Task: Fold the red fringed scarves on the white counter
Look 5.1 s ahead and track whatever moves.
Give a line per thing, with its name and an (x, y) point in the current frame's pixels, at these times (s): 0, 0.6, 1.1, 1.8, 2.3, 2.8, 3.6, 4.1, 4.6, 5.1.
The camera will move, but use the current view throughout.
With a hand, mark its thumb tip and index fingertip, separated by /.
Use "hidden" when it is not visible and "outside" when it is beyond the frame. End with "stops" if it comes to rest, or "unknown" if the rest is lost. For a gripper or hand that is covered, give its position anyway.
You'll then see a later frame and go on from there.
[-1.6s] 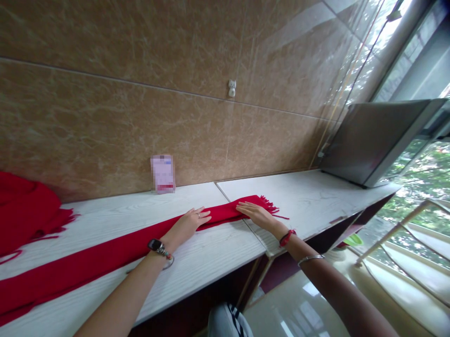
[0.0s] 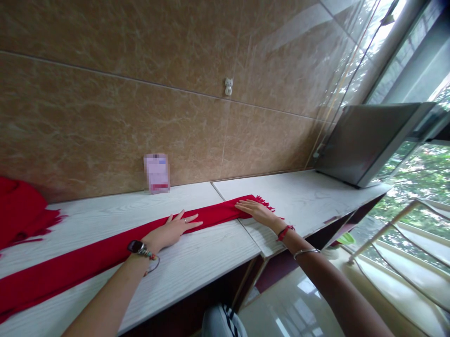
long red fringed scarf: (125, 245) (126, 244) (134, 241) (136, 241) (135, 241) (129, 246) (130, 245) (124, 249) (104, 254) (108, 253)
left hand: (174, 232)/(203, 224) (197, 222)/(201, 226) (215, 224)/(219, 214) (214, 223)/(215, 211) (215, 224)/(215, 212) (203, 220)/(203, 209) (109, 268)/(125, 249) (112, 252)/(127, 237) (143, 251)/(152, 234) (141, 251)/(151, 235)
right hand: (246, 213)/(235, 208) (252, 211)/(240, 208) (245, 209)/(237, 204) (255, 202)/(250, 197) (233, 210)/(228, 204) (213, 218)/(210, 208) (215, 222)/(209, 213) (194, 222)/(190, 212) (197, 227)/(191, 220) (252, 203)/(247, 203)

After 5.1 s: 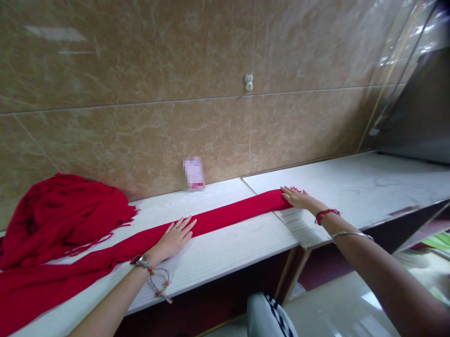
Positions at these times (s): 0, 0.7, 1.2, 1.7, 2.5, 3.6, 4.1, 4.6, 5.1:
long red fringed scarf: (169, 234) (193, 226) (201, 225) (214, 212) (220, 216) (213, 222) (214, 223) (212, 223) (202, 228)
left hand: (190, 234)/(196, 222) (230, 209)/(228, 209) (234, 204)/(236, 203) (261, 167)/(261, 164) (267, 209)/(279, 195) (269, 207)/(276, 200) (273, 206)/(278, 205) (286, 200)/(280, 189) (288, 203)/(278, 190)
right hand: (287, 195)/(280, 194) (245, 219)/(241, 220) (246, 215)/(243, 216) (267, 182)/(256, 175) (296, 191)/(286, 187) (301, 195)/(285, 188) (296, 199)/(285, 195) (286, 183)/(280, 178) (284, 191)/(276, 187)

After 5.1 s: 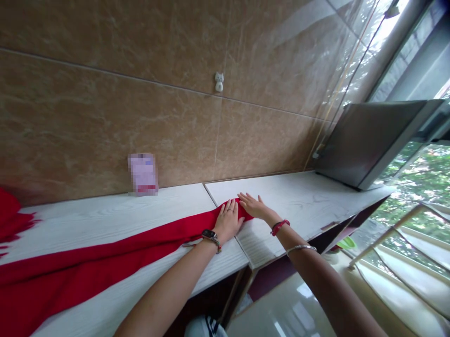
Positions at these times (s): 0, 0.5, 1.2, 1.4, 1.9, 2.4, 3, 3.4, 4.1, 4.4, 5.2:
long red fringed scarf: (141, 248) (133, 252) (113, 262) (113, 268) (97, 272) (97, 269) (107, 262) (104, 268) (119, 246) (123, 246) (117, 252)
left hand: (244, 217)/(237, 202) (241, 224)/(227, 204) (210, 235)/(202, 210) (141, 251)/(143, 226) (38, 284)/(39, 256) (33, 272)/(68, 260) (41, 289)/(65, 275) (33, 291)/(54, 283) (49, 273)/(99, 253) (72, 269)/(117, 245) (28, 300)/(101, 267)
right hand: (243, 203)/(236, 198) (238, 209)/(232, 203) (230, 200)/(227, 191) (191, 214)/(188, 202) (153, 250)/(143, 242) (157, 245)/(139, 244) (160, 253)/(138, 253) (158, 251)/(142, 251) (172, 242)/(154, 236) (170, 238)/(154, 236) (172, 248)/(157, 250)

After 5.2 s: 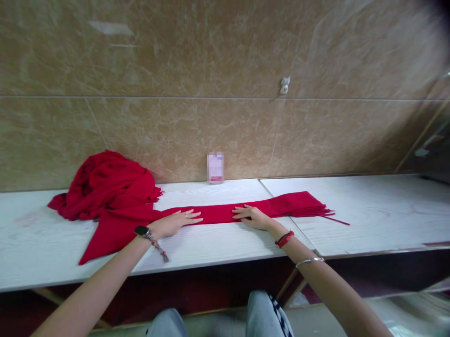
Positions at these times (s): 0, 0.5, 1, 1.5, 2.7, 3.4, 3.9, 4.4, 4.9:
long red fringed scarf: (209, 214) (202, 215) (196, 215) (194, 214) (193, 215) (194, 214) (195, 213) (204, 211) (202, 212)
left hand: (173, 227)/(202, 221) (223, 213)/(228, 205) (225, 217)/(229, 209) (224, 217)/(227, 207) (224, 217)/(224, 206) unknown
right hand: (242, 220)/(231, 220) (241, 211)/(236, 203) (260, 216)/(255, 212) (250, 214)/(245, 211) (242, 217)/(236, 208) (294, 205)/(288, 199) (292, 207)/(284, 197) (287, 210)/(281, 207) (299, 211)/(287, 204)

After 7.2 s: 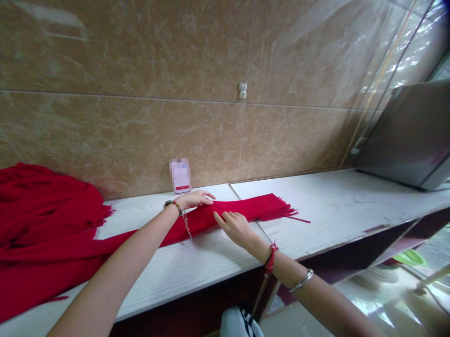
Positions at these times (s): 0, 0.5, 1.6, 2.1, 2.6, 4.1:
long red fringed scarf: (172, 231) (207, 221) (199, 224) (194, 228) (213, 225) (217, 228)
left hand: (215, 205)/(217, 201) (262, 167)/(262, 165) (269, 204)/(266, 195) (270, 208)/(263, 197) (198, 213)/(196, 202) (138, 227)/(148, 220)
right hand: (223, 223)/(215, 214) (275, 180)/(262, 174) (280, 189)/(270, 184) (271, 202)/(264, 197) (217, 197)/(214, 191) (206, 227)/(201, 221)

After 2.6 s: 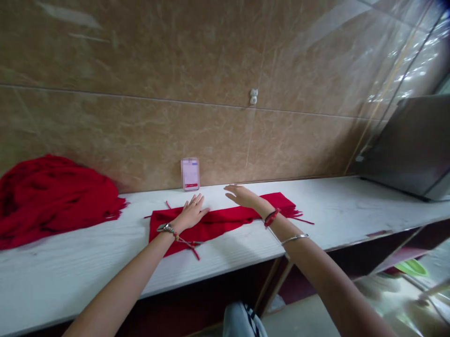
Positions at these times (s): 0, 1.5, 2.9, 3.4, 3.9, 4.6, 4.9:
long red fringed scarf: (221, 221) (225, 224) (213, 224) (203, 228) stops
left hand: (208, 209)/(205, 198) (152, 219)/(160, 213) unknown
right hand: (226, 195)/(223, 189) (214, 222)/(209, 217) (220, 214)/(217, 214) (217, 217)/(215, 216) (215, 218)/(210, 215) (219, 223)/(211, 222) (226, 219)/(215, 215)

